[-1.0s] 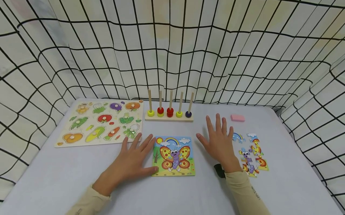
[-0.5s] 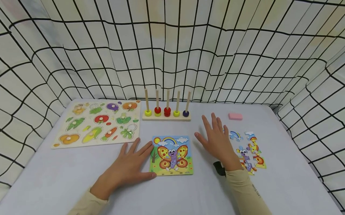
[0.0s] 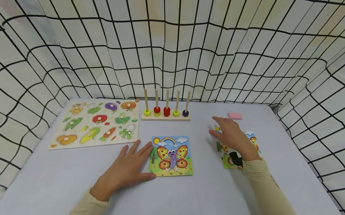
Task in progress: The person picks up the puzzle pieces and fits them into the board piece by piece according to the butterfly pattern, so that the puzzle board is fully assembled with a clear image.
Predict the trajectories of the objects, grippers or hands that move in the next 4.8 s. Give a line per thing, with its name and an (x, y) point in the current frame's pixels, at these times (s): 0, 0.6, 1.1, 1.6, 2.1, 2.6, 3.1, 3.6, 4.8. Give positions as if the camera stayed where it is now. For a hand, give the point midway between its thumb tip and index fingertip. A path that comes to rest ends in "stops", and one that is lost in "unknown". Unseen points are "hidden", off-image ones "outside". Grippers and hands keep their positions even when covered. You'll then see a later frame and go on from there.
sun jigsaw piece: (218, 130) (218, 130) (220, 130) (218, 130) (213, 131) (197, 130) (182, 132) (168, 135) (158, 142)
right hand: (204, 125) (212, 131) (212, 132) (212, 129) (207, 127) (192, 126) (177, 127) (163, 131) (154, 140)

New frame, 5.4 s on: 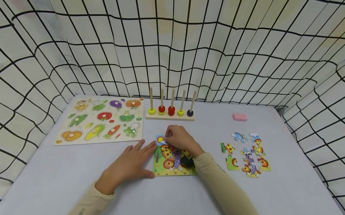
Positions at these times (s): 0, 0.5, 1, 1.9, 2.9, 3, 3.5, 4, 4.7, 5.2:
right hand: (159, 139) (159, 139) (161, 137) (193, 131) (219, 128) (221, 129) (229, 132) (227, 135) (226, 137) (226, 138)

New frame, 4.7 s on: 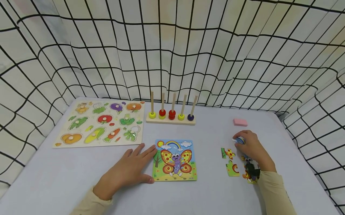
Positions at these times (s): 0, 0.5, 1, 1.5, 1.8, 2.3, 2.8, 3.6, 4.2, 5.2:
rainbow jigsaw piece: (240, 140) (239, 141) (239, 140) (240, 141) (240, 141) (240, 142) (241, 142) (217, 137) (195, 138) (175, 144)
right hand: (227, 142) (227, 142) (227, 142) (227, 143) (229, 143) (230, 141) (232, 140) (212, 134) (189, 135) (171, 140)

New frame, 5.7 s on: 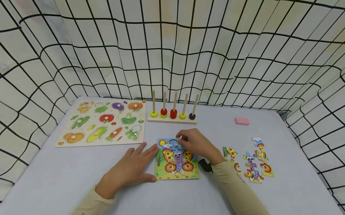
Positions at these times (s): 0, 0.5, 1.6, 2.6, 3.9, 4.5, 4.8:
right hand: (170, 140) (171, 143) (171, 143) (179, 140) (236, 141) (249, 145) (249, 145)

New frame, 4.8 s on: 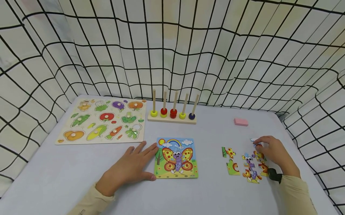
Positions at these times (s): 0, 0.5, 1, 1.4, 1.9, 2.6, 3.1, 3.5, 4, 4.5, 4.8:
cloud and wing-tip jigsaw piece: (256, 142) (257, 142) (257, 142) (256, 142) (255, 141) (253, 142) (252, 142) (242, 141) (227, 138) (210, 138) (201, 140)
right hand: (247, 146) (246, 146) (246, 146) (246, 146) (246, 140) (247, 139) (247, 138) (237, 136) (222, 134) (205, 133) (196, 135)

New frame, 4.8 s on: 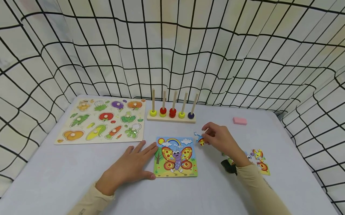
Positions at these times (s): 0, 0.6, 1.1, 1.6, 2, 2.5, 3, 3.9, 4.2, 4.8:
cloud and wing-tip jigsaw piece: (201, 139) (189, 142) stops
right hand: (195, 134) (184, 138) (180, 140) (180, 141) (180, 141) (178, 142) (178, 144) (204, 151) (209, 152) (216, 150)

